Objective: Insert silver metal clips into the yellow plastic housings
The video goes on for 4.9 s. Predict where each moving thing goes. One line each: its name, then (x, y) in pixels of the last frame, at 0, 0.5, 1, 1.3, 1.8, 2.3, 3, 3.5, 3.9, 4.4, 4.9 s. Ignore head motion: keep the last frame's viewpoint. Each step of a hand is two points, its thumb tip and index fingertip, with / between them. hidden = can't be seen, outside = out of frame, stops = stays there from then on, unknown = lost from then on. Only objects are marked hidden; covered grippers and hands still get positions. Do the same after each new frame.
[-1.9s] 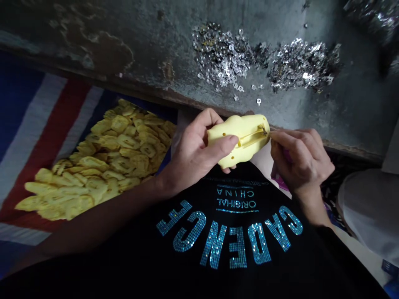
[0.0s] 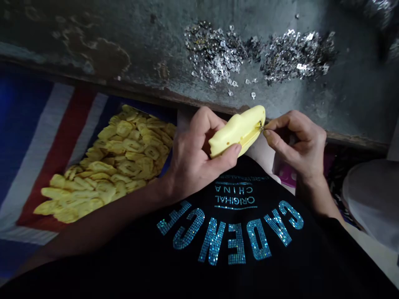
yellow plastic housing: (238, 133) (237, 135) (238, 136) (239, 136) (238, 137) (239, 139) (240, 143) (247, 137) (265, 165) (276, 177) (278, 176)
silver metal clip: (262, 127) (260, 131) (265, 131) (266, 132) (264, 132) (262, 136) (262, 137) hidden hidden hidden hidden
right hand: (265, 131)/(267, 135) (263, 135)/(268, 140) (268, 135)/(272, 140) (268, 134)/(273, 140) (266, 136)/(271, 141) (263, 140)/(269, 142) (260, 142)/(268, 143) (257, 142)/(261, 122) (268, 150)/(280, 127) (285, 163)/(298, 135) (283, 160)/(299, 134)

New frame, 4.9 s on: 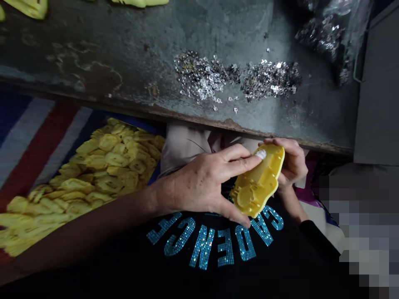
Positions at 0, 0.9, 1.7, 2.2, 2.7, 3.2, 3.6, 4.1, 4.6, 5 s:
yellow plastic housing: (259, 180) (231, 136) (204, 135) (225, 149) (228, 151) (224, 148) (232, 152) (252, 170) (219, 151) (196, 153)
silver metal clip: hidden hidden (237, 113) (244, 143) (243, 144) (239, 141) hidden hidden hidden hidden
left hand: (249, 227)/(272, 160) (227, 179)/(223, 125) (206, 163)/(196, 115) (223, 180)/(222, 130) (228, 183)/(229, 135) (226, 178)/(223, 131) (234, 182)/(239, 140) (238, 215)/(260, 158) (210, 193)/(217, 128) (172, 164)/(178, 137)
right hand: (263, 166)/(273, 142) (242, 139)/(236, 137) (237, 116)/(239, 117) (240, 143)/(247, 147) (238, 142)/(247, 149) (237, 140)/(244, 145) (236, 145)/(240, 127) (253, 164)/(263, 136) (227, 150)/(228, 123) (249, 105)/(248, 99)

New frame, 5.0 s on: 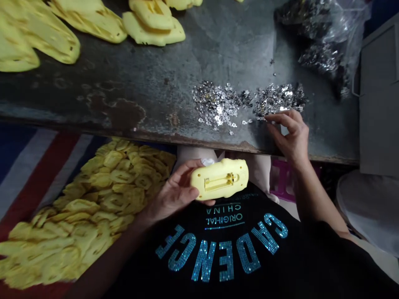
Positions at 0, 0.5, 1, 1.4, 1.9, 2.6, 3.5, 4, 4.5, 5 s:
yellow plastic housing: (219, 179) (224, 172) (227, 169) (233, 166) (235, 164) (244, 172) (243, 177) (240, 178) (246, 177) (246, 176)
silver metal clip: hidden hidden hidden (258, 123) (260, 143) (259, 167) (252, 169) stops
left hand: (199, 192)/(203, 166) (201, 183)/(210, 157) (205, 178)/(214, 154) (211, 176)/(219, 151) (214, 175)/(221, 150) (242, 193)/(233, 163) (244, 203)/(234, 168) (244, 209)/(232, 169) (251, 214)/(238, 174) (247, 213)/(237, 174)
right hand: (261, 126)/(260, 120) (262, 122)/(260, 118) (268, 139)/(266, 139) (260, 126)/(257, 123) (261, 143)/(258, 137) (262, 169)/(258, 170) (256, 170)/(253, 173) (262, 172)/(255, 173) (262, 174)/(254, 173) (259, 177)/(252, 173)

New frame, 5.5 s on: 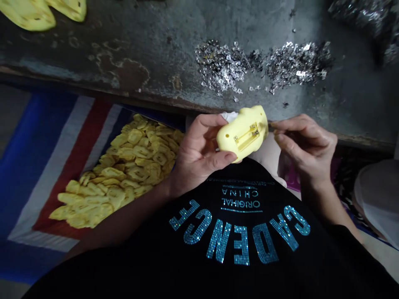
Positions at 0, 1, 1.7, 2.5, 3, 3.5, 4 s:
yellow plastic housing: (243, 135) (258, 134) (288, 159) (149, 152) hidden hidden hidden
yellow plastic housing: hidden hidden outside outside outside (244, 143) (239, 131)
left hand: (235, 166)/(227, 126) (255, 183)/(259, 138) (272, 205)/(298, 146) (156, 166)/(145, 154) (152, 124)/(162, 124) (228, 132)/(225, 135) (228, 133)/(221, 134)
right hand: (273, 136)/(271, 125) (260, 138)/(261, 108) (288, 158)/(299, 124) (203, 28)/(196, 12) outside (261, 160)/(253, 160) (286, 98)/(280, 99)

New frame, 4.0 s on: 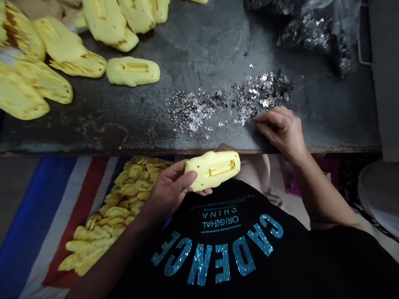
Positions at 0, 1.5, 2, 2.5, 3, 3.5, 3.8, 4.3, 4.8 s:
yellow plastic housing: (213, 169) (204, 166) (195, 178) (195, 181) (191, 183) (195, 183) (197, 183) (218, 188) (253, 226)
silver metal clip: (255, 120) (238, 149) (232, 155) (231, 157) (231, 157) (234, 156) (230, 156) hidden hidden
left hand: (202, 174)/(201, 171) (193, 165)/(201, 165) (192, 179)/(200, 175) (193, 180)/(204, 178) (189, 180)/(198, 176) (192, 182)/(203, 180) (192, 183)/(207, 179) (223, 214)/(217, 213) (248, 265)/(269, 181)
right hand: (258, 123)/(254, 125) (240, 151)/(241, 150) (236, 159)/(233, 161) (236, 163)/(229, 161) (240, 162)/(231, 161) (243, 161)/(229, 159) (242, 158)/(227, 157) (237, 174)/(239, 150) (265, 191)/(267, 168)

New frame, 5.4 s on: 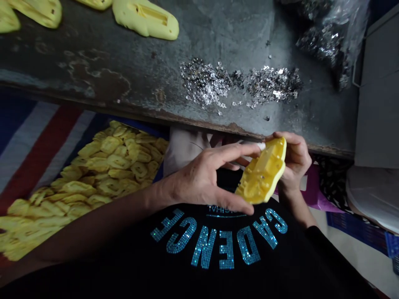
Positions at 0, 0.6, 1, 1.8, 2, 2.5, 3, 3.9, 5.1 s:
yellow plastic housing: (262, 171) (231, 150) (211, 147) (224, 146) (224, 148) (221, 156) (220, 159) (237, 152) (195, 151)
silver metal clip: (267, 118) (269, 120) (270, 122) (268, 117) (249, 136) (230, 149) (226, 152) hidden hidden
left hand: (246, 211)/(265, 146) (225, 144)/(222, 125) (213, 130)/(206, 134) (223, 130)/(216, 136) (224, 132)/(217, 137) (222, 139)/(213, 146) (224, 139)/(214, 149) (250, 157)/(239, 146) (182, 141)/(194, 130)
right hand: (263, 156)/(274, 137) (237, 151)/(239, 141) (271, 123)/(270, 121) (266, 120)/(265, 119) (253, 139)/(250, 138) (238, 154)/(233, 154) (232, 156)/(230, 159) (236, 155)/(239, 129) (225, 118)/(226, 117)

